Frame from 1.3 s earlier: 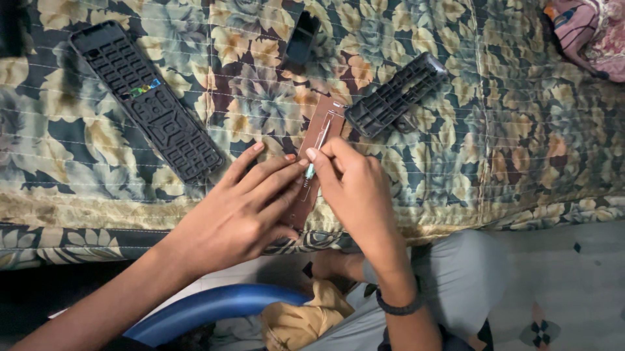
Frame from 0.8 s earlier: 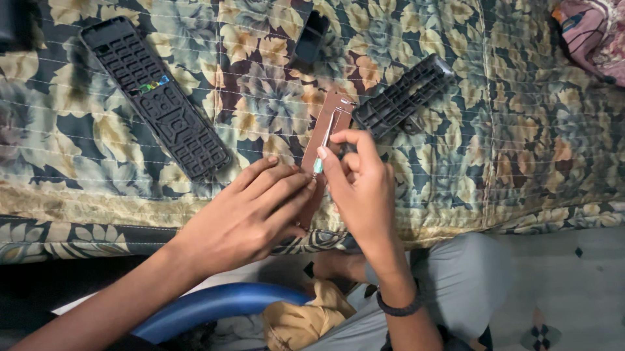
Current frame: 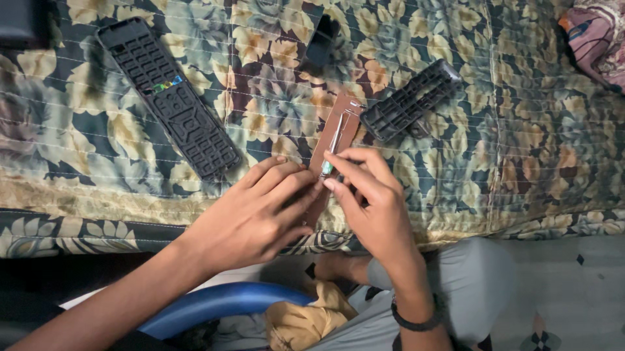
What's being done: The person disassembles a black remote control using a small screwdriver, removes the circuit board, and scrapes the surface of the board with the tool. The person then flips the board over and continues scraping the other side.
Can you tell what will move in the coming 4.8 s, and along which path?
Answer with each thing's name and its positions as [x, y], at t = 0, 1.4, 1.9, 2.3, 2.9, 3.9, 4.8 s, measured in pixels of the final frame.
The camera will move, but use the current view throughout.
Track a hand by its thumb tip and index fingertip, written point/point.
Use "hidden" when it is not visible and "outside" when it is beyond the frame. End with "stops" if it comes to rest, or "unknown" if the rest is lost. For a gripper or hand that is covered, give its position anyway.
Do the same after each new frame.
right hand: [329, 182]/[328, 155] [338, 170]/[330, 156] [335, 174]/[327, 158] [331, 174]/[328, 156] stops

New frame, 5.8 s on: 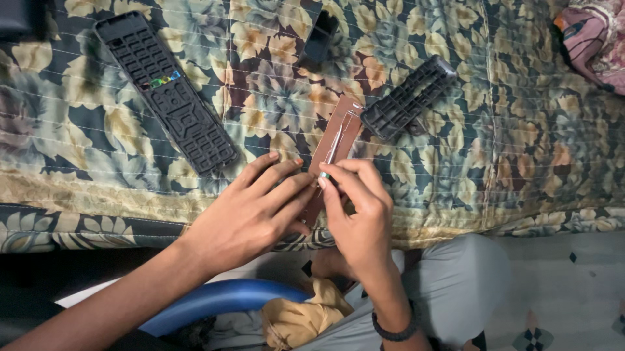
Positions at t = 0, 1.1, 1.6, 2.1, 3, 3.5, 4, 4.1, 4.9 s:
small screwdriver with green handle: [331, 155] [328, 160] [329, 171] [354, 157] [365, 176] [376, 182] [363, 189] [368, 192] [372, 189]
brown and green circuit board: [329, 162] [328, 163] [326, 155] [328, 153] [327, 149] stops
left hand: [300, 230]/[312, 180] [298, 233]/[307, 187] [310, 231]/[315, 167] [311, 230]/[314, 165] [311, 221]/[307, 172] [311, 221]/[313, 167] [313, 221]/[310, 175] [313, 221]/[309, 182] [311, 220]/[309, 185]
right hand: [323, 180]/[323, 163] [317, 186]/[319, 169] [336, 181]/[335, 162] [358, 168]/[366, 155] [376, 182]/[386, 160] [370, 183]/[371, 169] [366, 199]/[368, 193] [373, 205]/[375, 197] [372, 203]/[374, 196]

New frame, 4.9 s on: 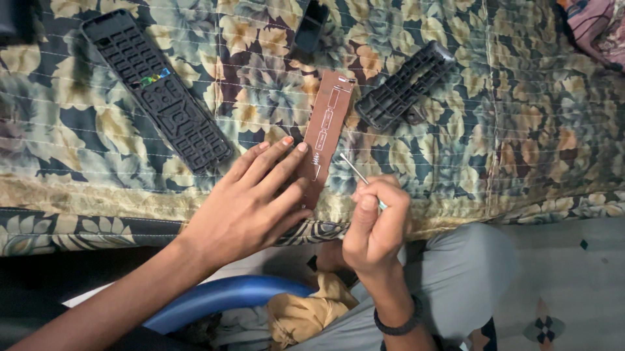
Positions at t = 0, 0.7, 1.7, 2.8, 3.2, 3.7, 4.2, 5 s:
small screwdriver with green handle: [364, 181] [371, 173] [385, 176] [368, 181] [374, 184] [361, 185] [347, 194] [362, 201]
right hand: [365, 196]/[367, 189] [370, 188]/[374, 180] [378, 178]/[375, 158] [362, 178]/[347, 180] [379, 215]/[370, 189] [354, 182]/[341, 185] [340, 190]/[331, 183] [358, 197]/[346, 191]

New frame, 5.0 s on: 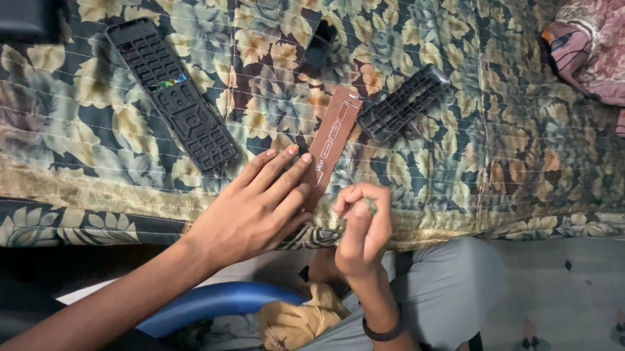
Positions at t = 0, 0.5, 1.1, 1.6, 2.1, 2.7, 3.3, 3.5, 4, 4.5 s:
small screwdriver with green handle: [365, 206] [348, 192] [360, 203] [356, 203] [346, 201] [319, 211] [319, 205] [327, 202] [371, 196] [352, 196]
brown and green circuit board: [325, 153] [327, 155] [326, 153] [330, 151] [329, 151] [327, 149] [332, 139] [331, 141] [322, 144] [353, 173]
left hand: [306, 219]/[304, 183] [306, 220]/[307, 184] [307, 218]/[304, 183] [309, 216]/[290, 195] [307, 218]/[296, 189] [297, 221]/[299, 194] [285, 214]/[308, 181] [285, 216]/[307, 182] [275, 170]/[262, 125] [298, 208]/[298, 169]
right hand: [362, 201]/[349, 196] [337, 186]/[327, 194] [377, 176]/[350, 183] [344, 200]/[343, 196] [336, 198]/[337, 200] [313, 204]/[317, 209] [315, 196]/[317, 199] [323, 194]/[325, 196] [369, 202]/[382, 185] [347, 198]/[348, 187]

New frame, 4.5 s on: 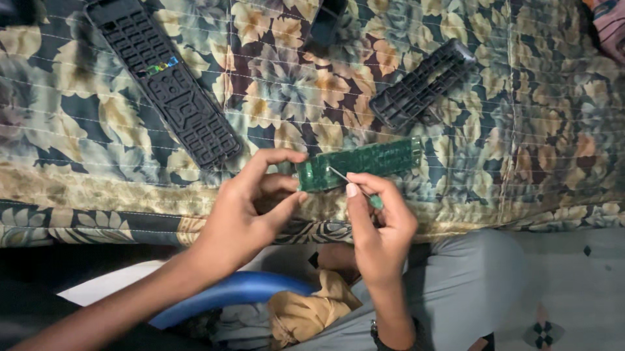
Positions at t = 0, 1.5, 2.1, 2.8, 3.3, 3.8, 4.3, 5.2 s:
small screwdriver with green handle: [357, 188] [340, 204] [325, 199] [368, 193] [353, 202] [347, 204] [335, 211] [329, 215]
left hand: [299, 201]/[299, 159] [301, 200]/[305, 179] [300, 200]/[298, 187] [299, 190]/[304, 187] [298, 189]/[305, 186] [301, 201]/[305, 186] [291, 184]/[300, 181] [291, 180]/[303, 184]
right hand: [352, 190]/[353, 179] [335, 203]/[339, 192] [327, 204]/[332, 191] [363, 193]/[366, 182] [347, 199]/[351, 194] [340, 200]/[345, 191] [331, 208]/[334, 199] [324, 211]/[326, 200]

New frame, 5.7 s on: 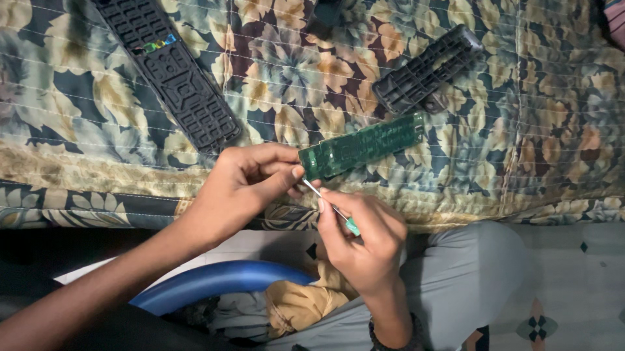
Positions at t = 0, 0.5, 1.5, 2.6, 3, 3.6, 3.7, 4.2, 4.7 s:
small screwdriver with green handle: [332, 208] [327, 209] [321, 213] [357, 199] [382, 185] [375, 178] [363, 182] [379, 189] [366, 195]
brown and green circuit board: [361, 146] [357, 148] [358, 149] [360, 147] [360, 149] [350, 152] [346, 153] stops
left hand: [295, 173]/[305, 174] [295, 168]/[306, 175] [293, 168]/[302, 175] [298, 170]/[308, 174] [298, 169]/[307, 177] [307, 170]/[306, 175] [305, 168]/[304, 182] [298, 159]/[297, 183] [299, 160]/[295, 184]
right hand: [326, 201]/[328, 192] [319, 202]/[324, 192] [310, 204]/[315, 200] [348, 190]/[354, 190] [374, 177]/[380, 173] [368, 177]/[371, 164] [358, 182]/[359, 168] [367, 179]/[373, 165] [355, 186]/[359, 173]

